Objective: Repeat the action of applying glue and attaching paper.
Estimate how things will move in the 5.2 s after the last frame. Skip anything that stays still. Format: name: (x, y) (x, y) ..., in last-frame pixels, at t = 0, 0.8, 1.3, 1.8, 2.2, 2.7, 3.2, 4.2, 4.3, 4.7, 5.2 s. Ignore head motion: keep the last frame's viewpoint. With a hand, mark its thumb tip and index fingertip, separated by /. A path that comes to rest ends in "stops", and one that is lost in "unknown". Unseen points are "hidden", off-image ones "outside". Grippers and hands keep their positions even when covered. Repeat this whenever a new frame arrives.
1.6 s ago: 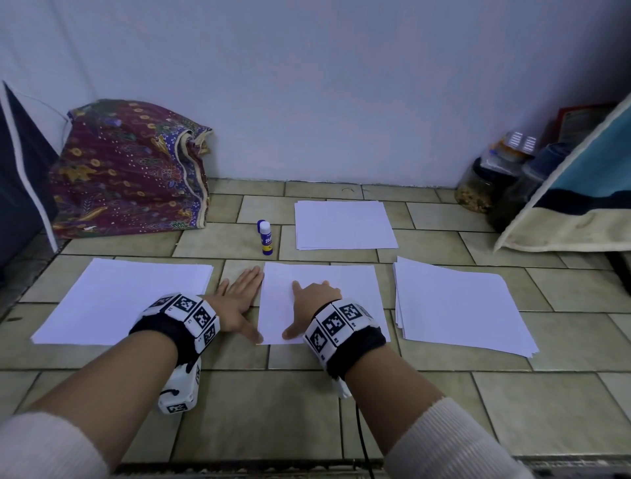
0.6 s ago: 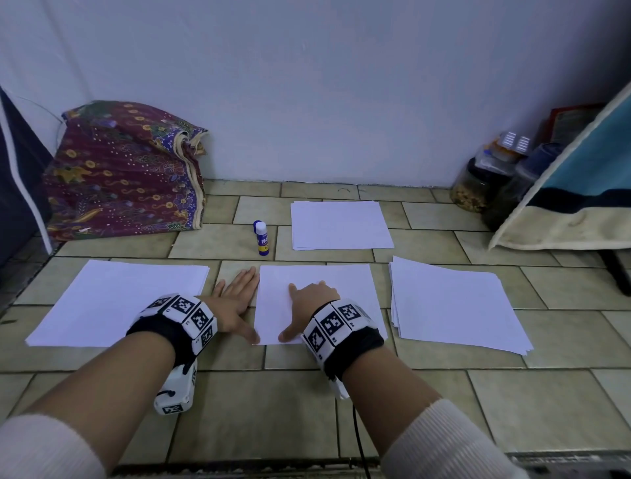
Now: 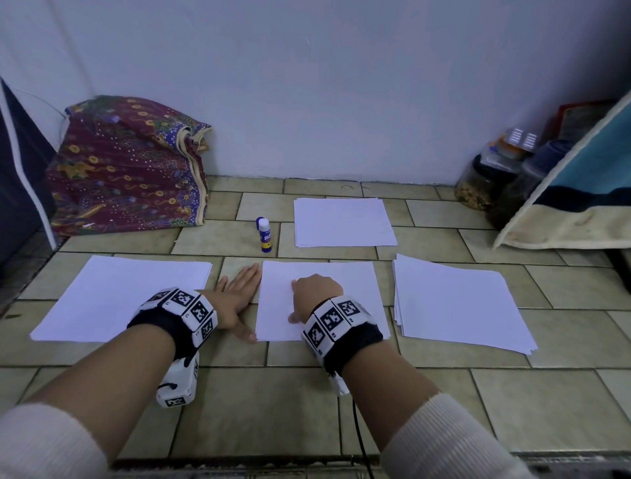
white paper sheet: (320, 299) (321, 299) (321, 299) (321, 300) (306, 315) (301, 325) (303, 325) (305, 317) (306, 315) (304, 306) (310, 307)
left hand: (259, 347)/(261, 271) (280, 323)/(272, 270) (283, 332)/(271, 271) (281, 332)/(272, 268) (302, 307)/(305, 287) (289, 323)/(266, 269) (290, 326)/(261, 265) (280, 331)/(274, 289) (277, 335)/(269, 286) (278, 330)/(261, 269) (273, 329)/(260, 272)
right hand: (294, 312)/(300, 293) (298, 299)/(300, 280) (315, 325)/(333, 261) (328, 322)/(363, 270) (328, 310)/(329, 289) (300, 334)/(294, 282) (300, 329)/(280, 269) (265, 332)/(289, 286) (271, 342)/(282, 282) (277, 337)/(269, 268) (339, 301)/(350, 268)

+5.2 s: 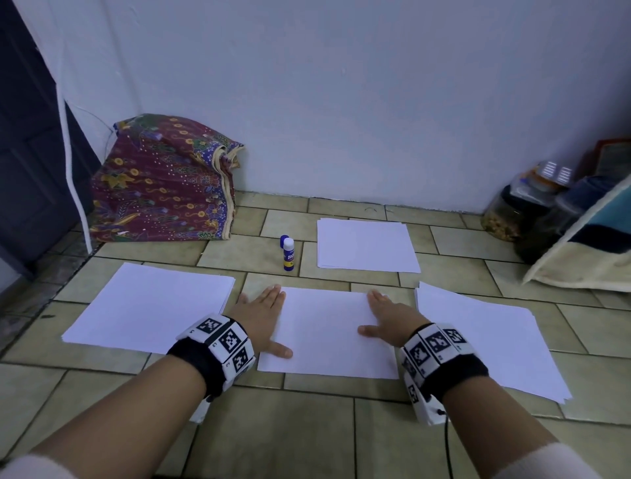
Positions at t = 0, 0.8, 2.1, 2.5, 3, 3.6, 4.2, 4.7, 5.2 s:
white paper sheet: (328, 330) (328, 330) (329, 331) (329, 331) (332, 329) (339, 310) (371, 235) (366, 243) (364, 244)
left hand: (291, 351)/(281, 290) (276, 342)/(282, 287) (274, 377)/(280, 290) (276, 377)/(280, 292) (278, 379)/(280, 290) (281, 374)/(277, 287) (295, 361)/(279, 289) (292, 364)/(279, 290) (288, 363)/(279, 290)
right hand: (358, 327)/(371, 293) (378, 353)/(377, 295) (380, 372)/(378, 279) (376, 375)/(373, 286) (366, 333)/(380, 276) (387, 319)/(371, 289) (414, 249)/(403, 228) (404, 252)/(393, 236) (394, 255)/(395, 244)

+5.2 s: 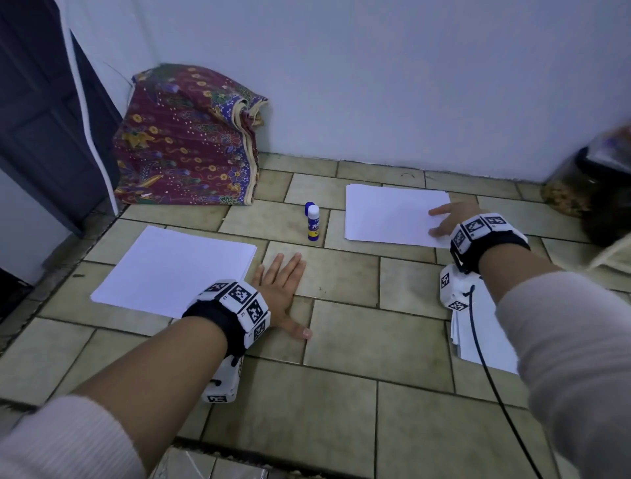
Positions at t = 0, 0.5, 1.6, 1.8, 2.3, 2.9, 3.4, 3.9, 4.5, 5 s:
white paper sheet: (175, 271) (175, 271) (174, 272) (174, 273) (306, 297) (314, 302) (314, 304) (324, 315) stops
blue glue stick: (314, 223) (314, 223) (314, 223) (314, 223) (314, 223) (314, 223) (317, 225) (412, 237) (364, 240) (374, 263)
left hand: (309, 338)/(302, 261) (327, 346)/(300, 259) (222, 298)/(206, 249) (214, 279)/(208, 252) (367, 325)/(334, 291) (332, 331)/(338, 277) (330, 331)/(338, 280) (347, 315)/(337, 281) (356, 304)/(344, 259) (354, 304)/(344, 254)
right hand: (432, 229)/(433, 215) (437, 334)/(490, 266) (422, 363)/(475, 286) (423, 365)/(475, 286) (423, 360)/(473, 285) (367, 256)/(393, 225) (316, 223)/(321, 224) (402, 239)/(405, 221) (367, 245)/(363, 234) (379, 268)/(371, 255)

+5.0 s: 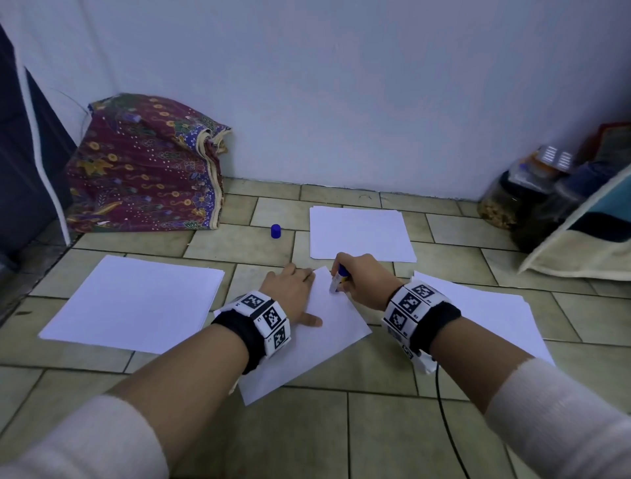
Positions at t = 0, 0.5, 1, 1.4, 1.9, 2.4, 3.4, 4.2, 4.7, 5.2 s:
white paper sheet: (294, 331) (296, 331) (307, 344) (322, 332) (323, 332) (324, 330) (308, 340) (306, 339) (309, 339) (319, 354)
blue glue stick: (339, 279) (371, 317) (384, 280) (353, 264) (310, 256) (345, 287) (385, 280) (354, 289) (389, 319) (382, 282)
left hand: (323, 320)/(311, 272) (320, 320)/(301, 264) (318, 341)/(321, 289) (320, 323)/(303, 284) (319, 325)/(296, 281) (319, 325)/(296, 277) (324, 334)/(323, 295) (320, 332)/(322, 292) (321, 334)/(322, 284) (329, 341)/(342, 306)
right hand: (344, 283)/(335, 272) (376, 322)/(366, 312) (377, 283)/(382, 274) (349, 264)/(352, 258) (314, 258)/(308, 251) (350, 287)/(341, 282) (378, 278)/(383, 272) (359, 291)/(348, 285) (390, 321)/(380, 314) (380, 281)/(377, 276)

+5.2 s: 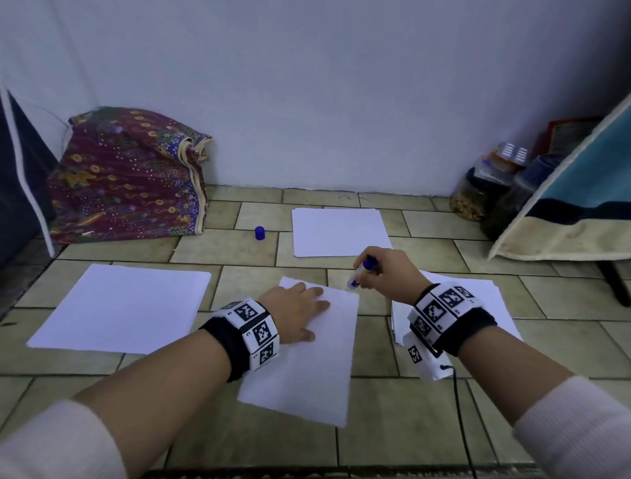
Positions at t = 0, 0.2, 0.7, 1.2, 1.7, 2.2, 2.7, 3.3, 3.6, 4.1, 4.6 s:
white paper sheet: (306, 346) (302, 337) (304, 334) (302, 333) (301, 331) (295, 311) (313, 311) (263, 320) stops
blue glue stick: (361, 273) (349, 269) (316, 260) (327, 291) (361, 341) (389, 271) (333, 213) (264, 246) stops
left hand: (315, 332)/(326, 299) (309, 324)/(301, 284) (305, 320)/(302, 278) (304, 320)/(300, 279) (299, 314)/(301, 277) (285, 317)/(276, 286) (281, 324)/(271, 285) (274, 318)/(263, 279) (275, 343)/(263, 280) unknown
right hand: (359, 272)/(356, 267) (346, 268)/(345, 263) (317, 260)/(313, 254) (330, 291)/(321, 286) (362, 339)/(350, 331) (387, 276)/(392, 268) (331, 215)/(334, 206) (264, 251)/(269, 239) (257, 239)/(282, 222) (393, 333)/(437, 284) (428, 305)/(434, 300)

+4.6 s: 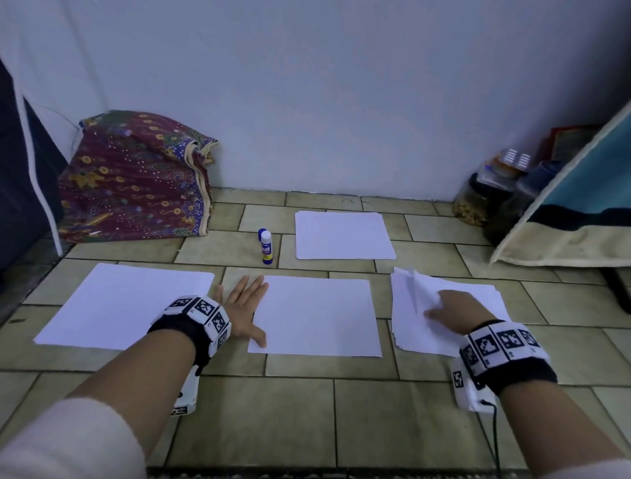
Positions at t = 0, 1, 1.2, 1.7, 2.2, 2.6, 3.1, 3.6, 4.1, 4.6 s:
white paper sheet: (452, 312) (326, 308) stops
left hand: (272, 346)/(265, 283) (270, 346)/(266, 282) (271, 349)/(265, 282) (267, 346)/(265, 283) (267, 345)/(265, 284) (267, 346)/(265, 283) (267, 345)/(265, 284) (270, 347)/(266, 283) (290, 352)/(282, 286) (289, 351)/(280, 285)
right hand: (429, 308)/(435, 304) (297, 307)/(306, 293) (297, 310)/(305, 293) stops

